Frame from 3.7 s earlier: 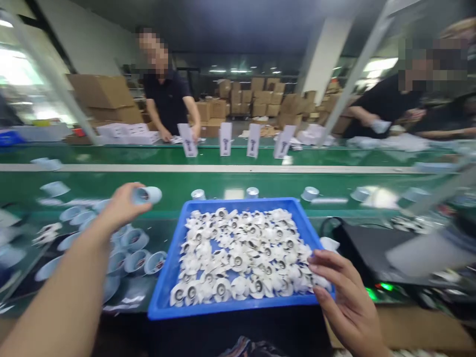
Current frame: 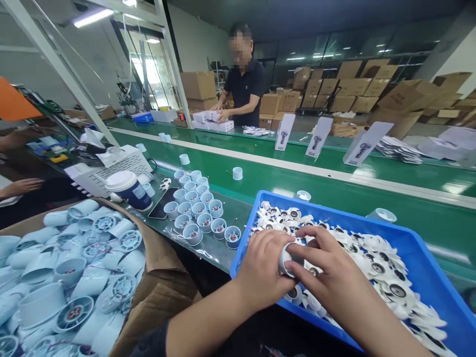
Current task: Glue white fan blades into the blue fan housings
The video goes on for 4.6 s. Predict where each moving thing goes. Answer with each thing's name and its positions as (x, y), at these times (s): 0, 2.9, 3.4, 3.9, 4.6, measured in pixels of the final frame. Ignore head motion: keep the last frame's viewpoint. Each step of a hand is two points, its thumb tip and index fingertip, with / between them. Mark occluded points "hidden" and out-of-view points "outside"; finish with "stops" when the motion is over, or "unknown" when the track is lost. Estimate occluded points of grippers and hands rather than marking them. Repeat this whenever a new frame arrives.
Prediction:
light blue fan housing: (287, 259) (208, 164) stops
light blue fan housing: hidden outside (281, 234) (269, 225) (270, 225)
left hand: (291, 264)/(294, 241) outside (306, 246)/(289, 221) (285, 229)/(271, 213) (286, 238)/(270, 211)

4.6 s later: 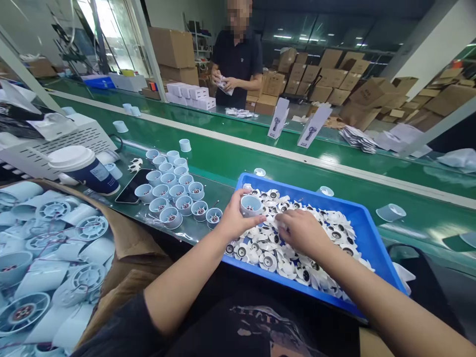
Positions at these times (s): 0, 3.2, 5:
light blue fan housing: (251, 207) hidden (162, 137)
light blue fan housing: hidden (290, 220) (245, 213)
left hand: (265, 218)/(251, 193) (302, 237)/(295, 200) (260, 221)/(251, 202)
right hand: (278, 226)/(276, 224) outside (291, 236)/(287, 226)

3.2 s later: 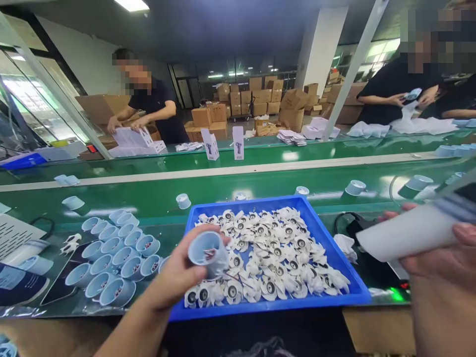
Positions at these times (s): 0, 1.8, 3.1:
white glue bottle: (413, 230) hidden (336, 281)
light blue fan housing: (208, 253) (195, 253) (214, 286)
left hand: (212, 269)/(218, 227) (208, 256)/(201, 237) (229, 296)/(226, 258)
right hand: (432, 214)/(414, 204) (244, 256)/(239, 248) (226, 279)/(218, 275)

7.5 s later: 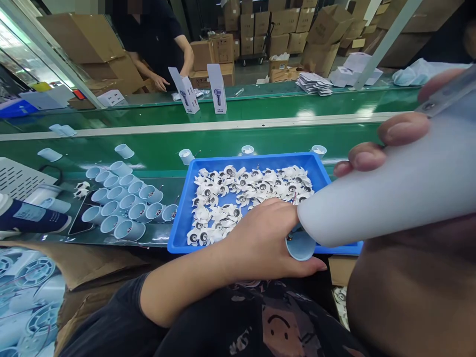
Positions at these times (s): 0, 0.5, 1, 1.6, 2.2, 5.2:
light blue fan housing: (300, 244) (217, 203) (185, 190) (182, 201) (200, 231) (82, 154)
white fan blade: hidden hidden hidden (248, 210) (229, 223) hidden
left hand: (322, 269)/(308, 235) (230, 216)/(227, 191) (205, 197)/(197, 177) (216, 212)/(213, 189) (232, 229)/(232, 211) (320, 272)/(307, 238)

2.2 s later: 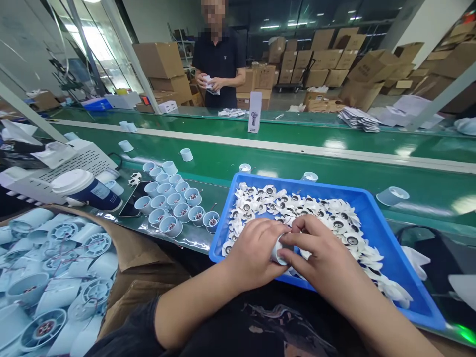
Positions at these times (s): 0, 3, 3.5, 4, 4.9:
white glue bottle: (465, 288) hidden hidden outside outside
light blue fan housing: (281, 250) (152, 150) stops
light blue fan housing: hidden (371, 295) (271, 228) (253, 213) (276, 230)
left hand: (287, 253)/(291, 233) (411, 337)/(388, 288) (287, 241)/(281, 213) (271, 221)/(259, 203) (287, 248)/(284, 214)

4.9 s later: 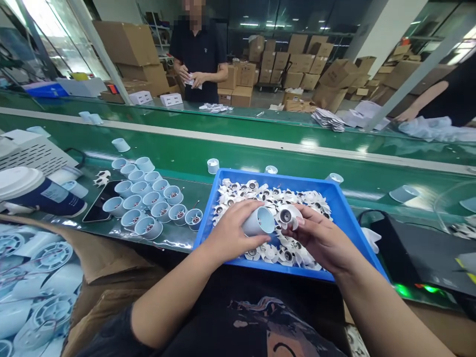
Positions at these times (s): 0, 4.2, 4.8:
light blue fan housing: (260, 222) (161, 149) (161, 149)
light blue fan housing: hidden (353, 274) (230, 204)
left hand: (270, 238)/(266, 207) (386, 312)/(367, 264) (248, 209)/(236, 194)

